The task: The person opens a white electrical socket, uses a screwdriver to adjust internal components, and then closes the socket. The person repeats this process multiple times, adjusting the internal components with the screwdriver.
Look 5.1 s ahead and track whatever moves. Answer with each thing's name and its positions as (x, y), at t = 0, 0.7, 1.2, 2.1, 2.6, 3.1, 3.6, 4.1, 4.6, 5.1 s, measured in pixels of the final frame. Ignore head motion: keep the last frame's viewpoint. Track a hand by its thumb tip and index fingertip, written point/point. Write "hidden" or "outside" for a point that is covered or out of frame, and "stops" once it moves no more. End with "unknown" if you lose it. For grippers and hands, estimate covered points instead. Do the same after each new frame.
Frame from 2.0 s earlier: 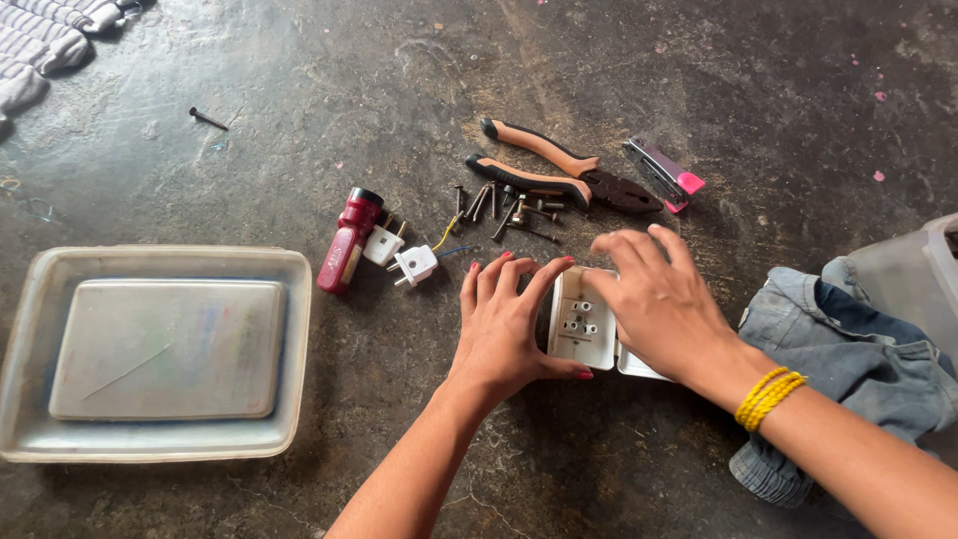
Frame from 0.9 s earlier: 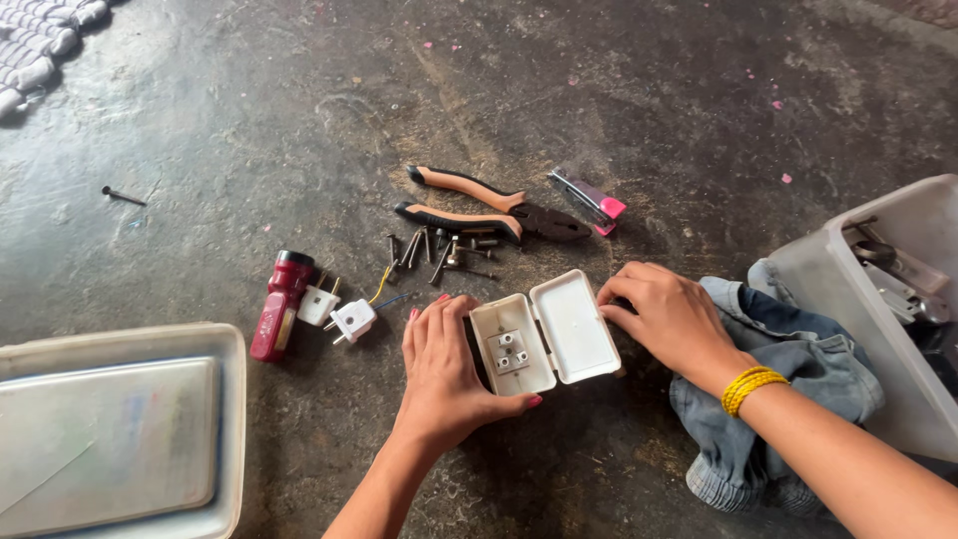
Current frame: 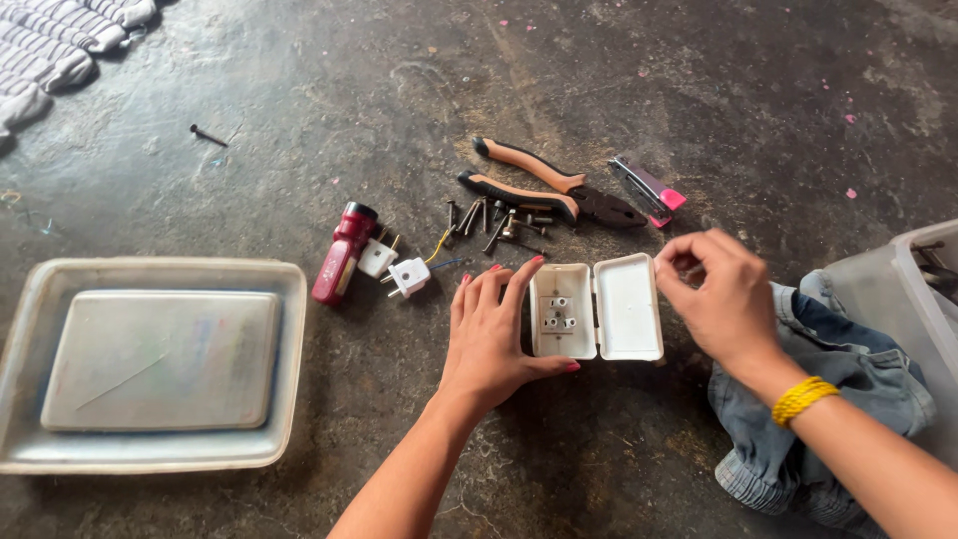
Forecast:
white hinged electrical socket box: (594, 310) (566, 304) (562, 309) (573, 309) (576, 306) stops
right hand: (657, 262)/(664, 258) (566, 340)/(569, 323) (564, 339)/(569, 326) (584, 325)/(572, 320) (592, 343)/(568, 324) (586, 356)/(562, 340) (605, 349)/(563, 332) (598, 349)/(558, 324) (601, 345)/(558, 326) (598, 350)/(560, 333)

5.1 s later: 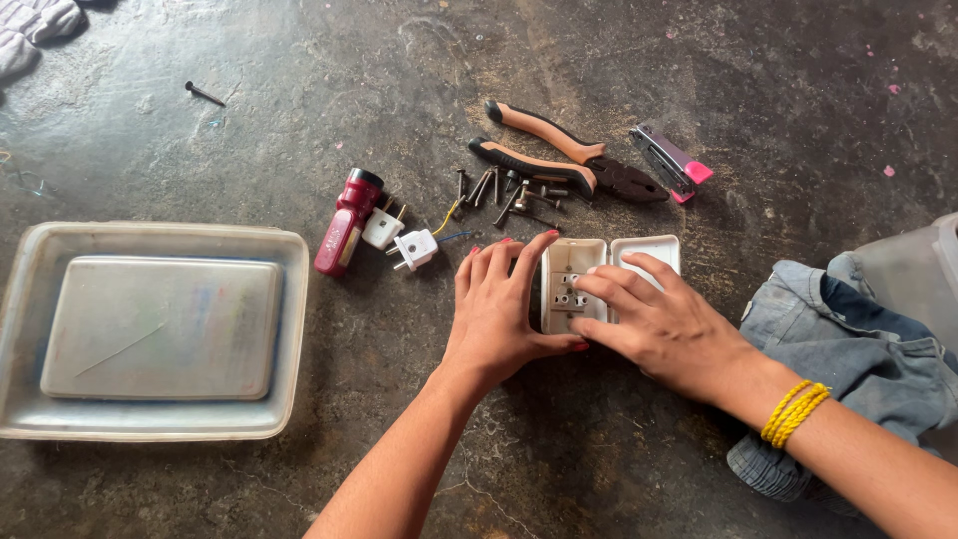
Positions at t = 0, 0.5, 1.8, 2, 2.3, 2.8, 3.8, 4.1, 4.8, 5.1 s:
right hand: (611, 335)/(572, 316) (614, 326)/(569, 304) (617, 328)/(564, 298) (614, 333)/(568, 318) (617, 331)/(567, 317) (617, 324)/(560, 303) (705, 327)/(706, 292) (699, 300)/(710, 293) (645, 271)/(645, 246) (626, 287)/(627, 263)

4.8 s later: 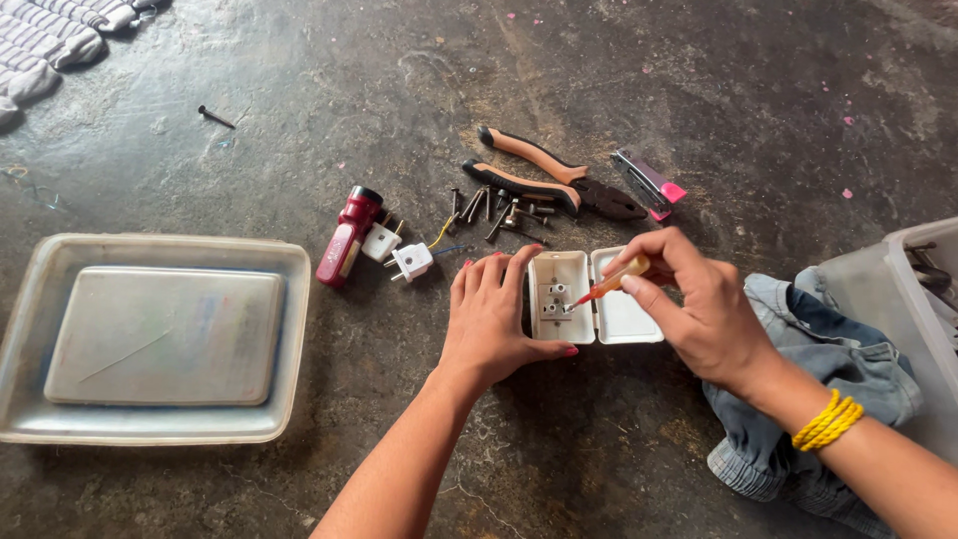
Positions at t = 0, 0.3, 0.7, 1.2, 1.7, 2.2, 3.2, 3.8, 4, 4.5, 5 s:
white hinged electrical socket box: (593, 298) (591, 297) (591, 296) (590, 295) (588, 298) (588, 299) (589, 295) (616, 290) (615, 272) (581, 278) (568, 277)
small red and orange screwdriver: (608, 284) (596, 296) (606, 291) (596, 295) (588, 294) (583, 304) (616, 303) (633, 249) (649, 239) (638, 244) (604, 210)
left hand: (571, 356)/(533, 244) (570, 356)/(531, 242) (571, 357)/(534, 241) (569, 357)/(534, 242) (569, 357)/(534, 243) (567, 358)/(533, 243) (570, 357)/(531, 244) (594, 367)/(609, 242) (582, 305)/(625, 225) (592, 275)/(572, 250) (569, 299)/(517, 257)
right hand: (627, 278)/(626, 255) (610, 294)/(610, 272) (623, 286)/(624, 266) (609, 295)/(603, 273) (598, 302)/(589, 270) (597, 303)/(594, 291) (623, 312)/(620, 293) (654, 263)/(639, 271) (670, 256)/(646, 267) (651, 262)/(628, 271) (611, 223)/(612, 227)

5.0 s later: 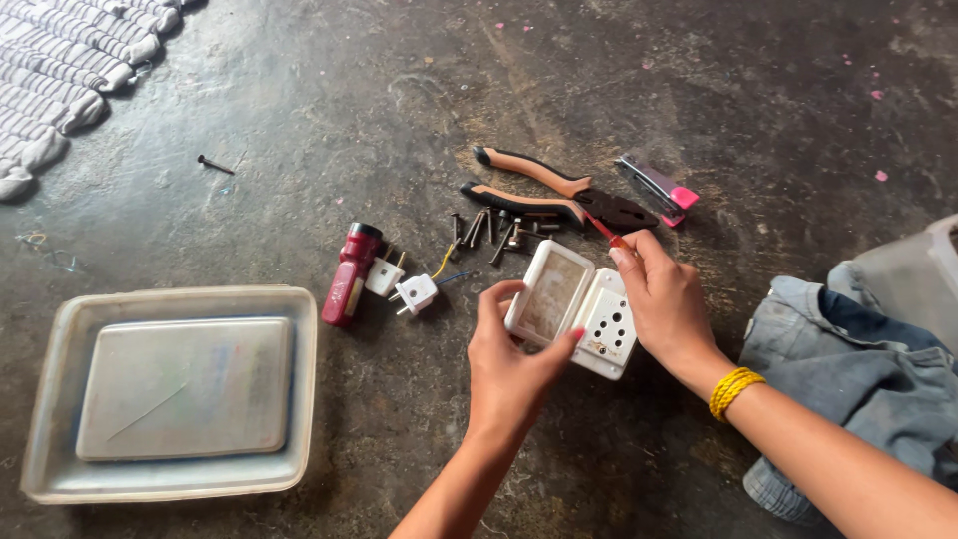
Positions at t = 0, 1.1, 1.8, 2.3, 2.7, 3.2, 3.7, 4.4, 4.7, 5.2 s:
small red and orange screwdriver: (609, 235) (655, 308) (639, 298) (633, 294) (617, 288) (620, 283) stops
left hand: (576, 335)/(522, 292) (595, 374)/(590, 269) (593, 374)/(589, 271) (594, 373)/(590, 276) (589, 366)/(588, 276) (589, 367)/(585, 280) (590, 367)/(585, 283) (599, 349)/(585, 271) (597, 348)/(586, 271) (594, 350)/(580, 281)
right hand: (617, 248)/(620, 251) (668, 320)/(657, 305) (656, 304)/(652, 294) (647, 303)/(640, 284) (630, 287)/(632, 277) (636, 282)/(629, 263) (628, 288)/(631, 281) (628, 270)/(645, 256) (638, 257)/(640, 261) (620, 272)/(620, 276)

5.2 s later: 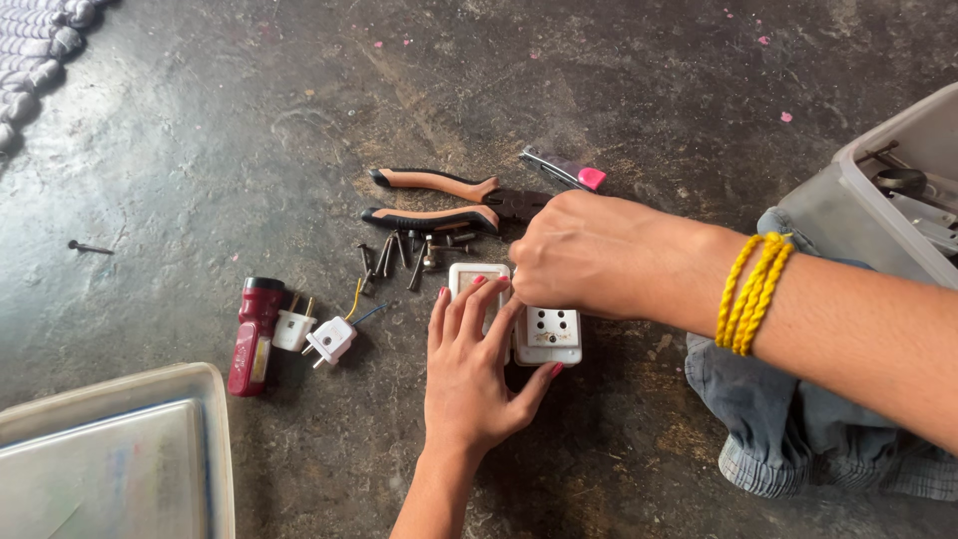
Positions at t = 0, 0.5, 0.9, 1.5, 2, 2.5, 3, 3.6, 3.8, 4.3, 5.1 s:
white hinged electrical socket box: (521, 316) (518, 313) (518, 312) (519, 312) (519, 310) (521, 311) (520, 312) (518, 312) (518, 312) (516, 312) (545, 294)
small red and orange screwdriver: (558, 279) (561, 278) (557, 277) (555, 275) (553, 274) (558, 269) (546, 280) (545, 274) (552, 259) (553, 271) (593, 257)
left hand: (553, 367)/(520, 293) (552, 368)/(522, 285) (552, 365)/(519, 283) (553, 365)/(520, 283) (554, 365)/(521, 283) (553, 365)/(523, 282) (554, 365)/(522, 282) (553, 364)/(520, 282) (553, 365)/(520, 282) (551, 364)/(518, 281) (582, 343)/(543, 265)
right hand: (557, 275)/(558, 279) (571, 270)/(563, 259) (569, 280)/(563, 262) (556, 272)/(554, 266) (559, 262)/(572, 248) (574, 248)/(564, 238) (549, 261)/(514, 224) (531, 261)/(546, 219) (547, 254)/(585, 225) (562, 267)/(572, 233) (614, 250)/(626, 220)

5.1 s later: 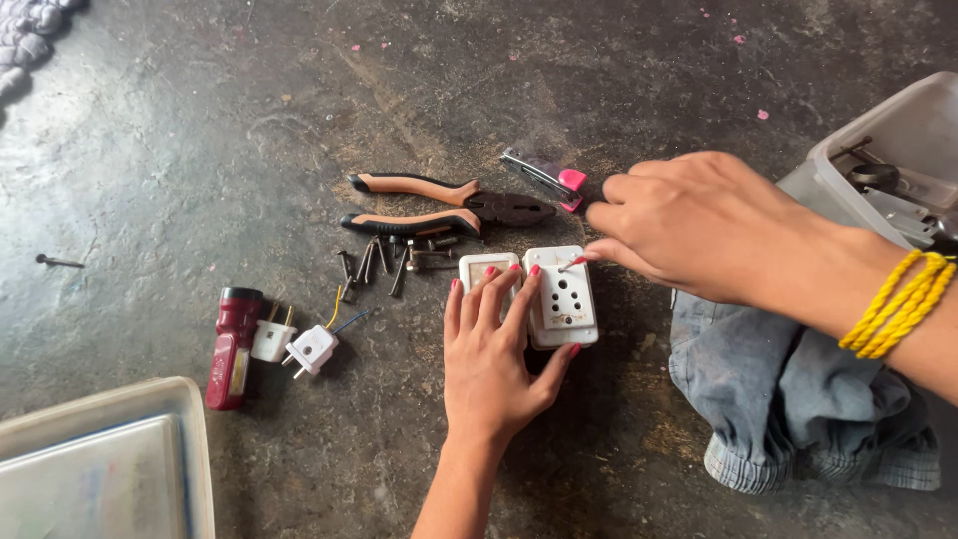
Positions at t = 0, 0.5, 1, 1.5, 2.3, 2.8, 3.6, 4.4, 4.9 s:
small red and orange screwdriver: (581, 260) (569, 259) (580, 258) (578, 265) (597, 320) (597, 315) (583, 312) (589, 308) (599, 313)
right hand: (601, 254)/(613, 223) (580, 260)/(593, 231) (600, 266)/(599, 230) (592, 259)/(642, 255) (622, 332)/(618, 307) (613, 320)/(615, 295) (595, 310)/(597, 291) (601, 297)/(599, 281) (620, 320)/(612, 285)

